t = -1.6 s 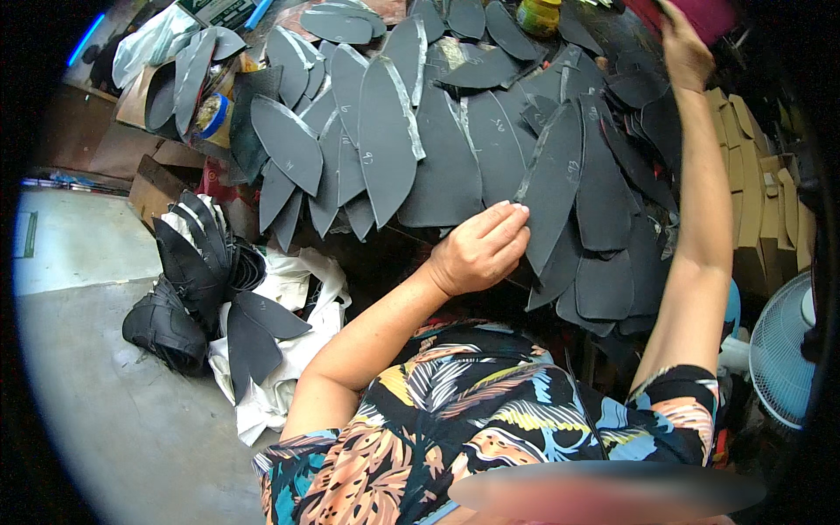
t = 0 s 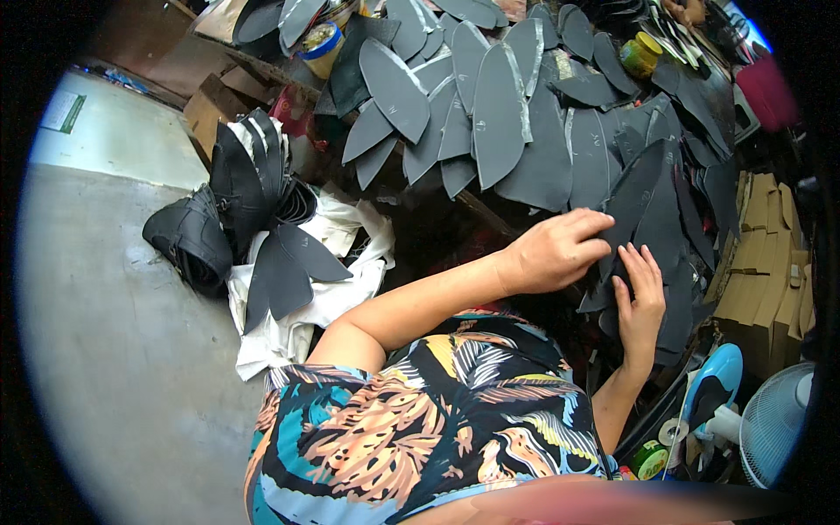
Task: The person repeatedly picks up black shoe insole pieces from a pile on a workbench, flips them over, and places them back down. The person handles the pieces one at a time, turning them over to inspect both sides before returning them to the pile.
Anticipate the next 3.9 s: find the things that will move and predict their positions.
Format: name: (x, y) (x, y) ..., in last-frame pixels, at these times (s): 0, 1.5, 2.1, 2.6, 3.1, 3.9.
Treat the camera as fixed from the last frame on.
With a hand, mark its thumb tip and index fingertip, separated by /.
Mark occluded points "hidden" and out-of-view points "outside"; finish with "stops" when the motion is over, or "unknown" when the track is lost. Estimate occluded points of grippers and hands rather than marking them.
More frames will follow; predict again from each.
black leaf-shaped piece with red underside: (469, 10) (469, 10) (469, 10) outside outside outside
left hand: (587, 260)/(599, 246) (520, 203)/(534, 161) (530, 90)/(523, 55) (478, 8)/outside (498, 10)/(494, 5) outside
right hand: (620, 277)/(623, 247) (636, 280)/(638, 258) (641, 290)/(643, 270) (649, 314)/(651, 296) (649, 322)/(651, 305) unknown

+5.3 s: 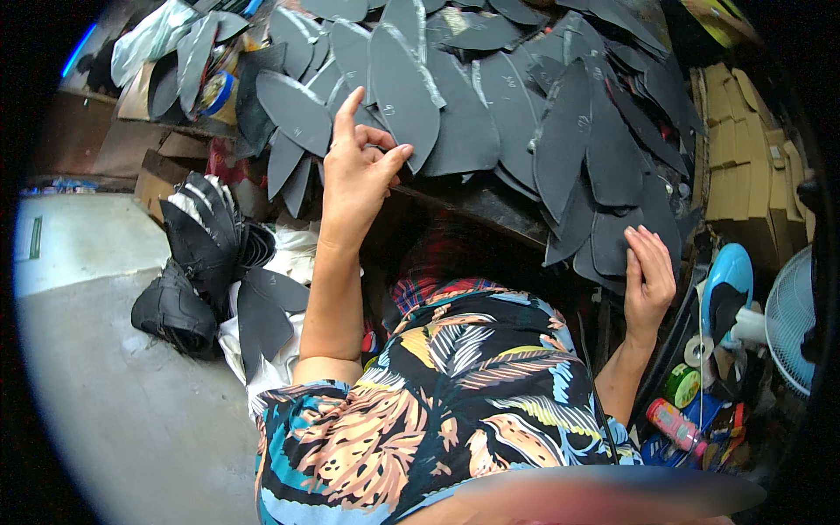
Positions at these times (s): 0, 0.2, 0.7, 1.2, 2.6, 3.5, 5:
black leaf-shaped shoe piece: (403, 98) (396, 90) (584, 177) (606, 211) (578, 171) (548, 175) (542, 170)
left hand: (406, 146)/(361, 98) (382, 140)/(348, 98) (497, 252)/(499, 170) (522, 267)/(534, 175) (514, 171)/(498, 108) (494, 175)/(477, 121) (494, 178)/(476, 128)
right hand: (633, 250)/(630, 233) (635, 253)/(632, 236) (588, 259)/(590, 238) (581, 250)/(586, 247) (639, 223)/(653, 195) (631, 152)/(635, 121) (631, 145)/(623, 102)

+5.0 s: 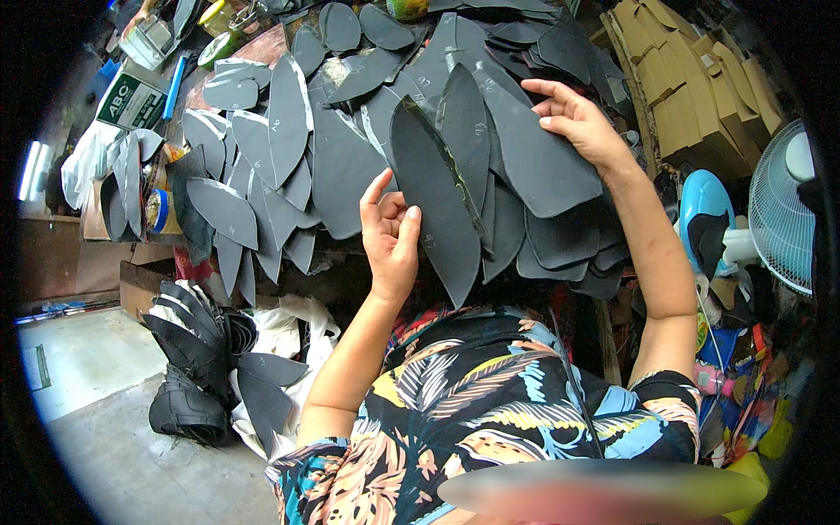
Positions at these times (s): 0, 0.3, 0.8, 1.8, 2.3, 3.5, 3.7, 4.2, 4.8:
black leaf-shaped shoe piece: (437, 199) (435, 206) (425, 197) (410, 190) (411, 190) (411, 191) (409, 194) (404, 193) (401, 194)
wide black tapered shoe piece: (541, 148) (521, 173) (490, 186) (485, 140) (477, 134) stops
bunch of black shoe pieces: (562, 236) (562, 236) (562, 236) (562, 236) (555, 210) (631, 209) (596, 205) (593, 206) (632, 209)
left hand: (416, 212)/(383, 171) (416, 216)/(383, 174) (406, 205)/(375, 167) (393, 197)/(367, 165) (396, 199)/(370, 167) (395, 198)/(370, 166) (396, 199)/(370, 167) (389, 197)/(365, 166) (388, 200)/(363, 168)
right hand: (543, 123)/(522, 84) (514, 156)/(496, 103) (492, 192)/(457, 125) (528, 161)/(516, 113) (551, 224)/(576, 181) (668, 219)/(672, 193) (624, 216)/(636, 182) (590, 223)/(620, 196) (616, 233)/(631, 203)

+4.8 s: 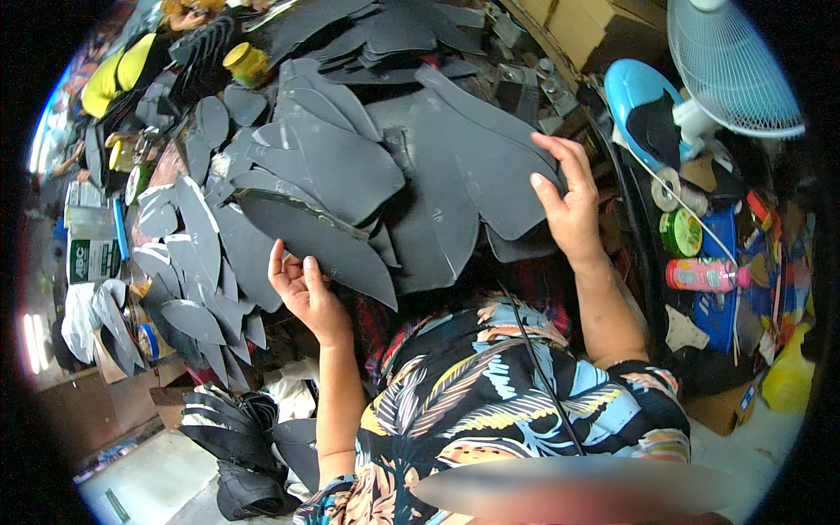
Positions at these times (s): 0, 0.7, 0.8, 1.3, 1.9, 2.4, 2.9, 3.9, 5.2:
black leaf-shaped shoe piece: (319, 245) (316, 247) (316, 247) (312, 248) (312, 261) (368, 166) (359, 141) (399, 100) (243, 51)
bunch of black shoe pieces: (493, 165) (407, 203) (407, 203) (407, 203) (407, 203) (407, 203) (407, 203) (407, 203) hidden
left hand: (309, 256)/(277, 240) (319, 255)/(285, 236) (319, 254)/(286, 236) (328, 249)/(291, 231) (323, 247)/(292, 226) (350, 253)/(328, 236) (378, 253)/(363, 229) (376, 259)/(367, 238) (392, 258)/(379, 239)
right hand: (538, 179)/(538, 142) (504, 173)/(512, 120) (506, 176)/(513, 123) (407, 172)/(381, 142) (381, 225)/(348, 176) (426, 130)/(410, 82) (429, 121)/(408, 68) (455, 80)/(441, 49) (264, 30)/(247, 29)

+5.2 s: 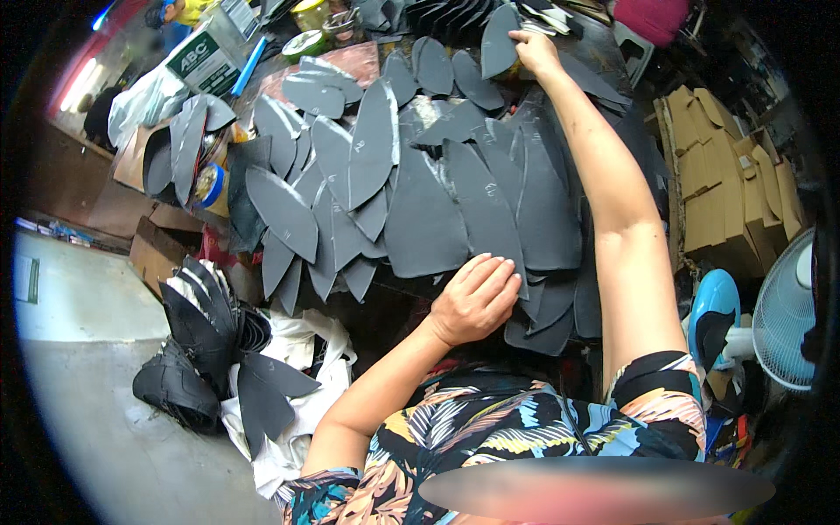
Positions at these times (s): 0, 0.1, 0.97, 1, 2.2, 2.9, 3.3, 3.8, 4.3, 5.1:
black leaf-shaped shoe piece: (484, 207) (484, 207) (484, 207) (484, 207) (484, 207) (484, 207) (484, 207) (487, 192) (514, 216) (514, 216)
wide black piece with red underside: (423, 220) (423, 220) (423, 220) (423, 220) (423, 220) (423, 220) (423, 220) (472, 209) (533, 184) (489, 237)
black leaf-shaped shoe piece: (373, 142) (373, 142) (373, 142) (373, 142) (373, 142) (367, 144) (369, 153) (391, 160) (419, 149) (416, 153)
left hand: (507, 296)/(514, 276) (508, 292)/(516, 272) (513, 291)/(518, 273) (513, 291)/(518, 272) (434, 244)/(421, 212) (410, 216)/(375, 166) (419, 221)/(387, 171) (444, 201)/(420, 177) (463, 215)/(413, 178) (475, 209)/(464, 188)
right hand: (516, 39)/(503, 25) (516, 42)/(507, 30) (527, 225)/(510, 201) (532, 238)/(516, 214) (601, 280)/(598, 258) (598, 280)/(593, 258) (538, 286)/(528, 249) (512, 237)/(498, 200) (569, 185)/(547, 181) (515, 277)/(498, 227)

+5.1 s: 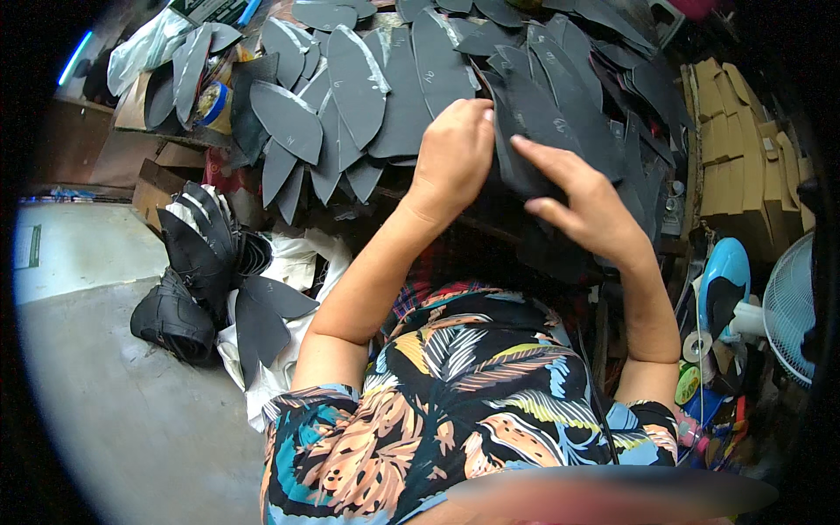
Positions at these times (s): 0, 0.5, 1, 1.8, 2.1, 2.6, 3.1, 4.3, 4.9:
black leaf-shaped piece with red underside: (324, 16) (324, 16) (324, 16) (324, 16) (324, 16) (324, 16) (324, 16) (336, 5) outside
wide black piece with red underside: (514, 151) (478, 132) (478, 141) (473, 190) (475, 179) (534, 206) (527, 291) (634, 251) (632, 249)
black leaf-shaped shoe piece: (441, 63) (441, 63) (441, 63) (441, 63) (443, 56) (492, 60) (526, 71) (484, 109) (484, 109)
left hand: (499, 124)/(487, 103) (447, 124)/(457, 97) (449, 131)/(464, 99) (444, 174)/(451, 118) (452, 172)/(459, 121) (520, 207)/(526, 143) (492, 305)/(540, 238) (369, 26)/(343, 18) outside
right hand: (538, 201)/(524, 143) (545, 149)/(524, 112) (503, 113)/(482, 93) (491, 121)/(476, 88) (500, 115)/(496, 90) (509, 89)/(514, 103) (534, 69)/(530, 58) (662, 240)/(667, 202) (665, 226)/(663, 200)

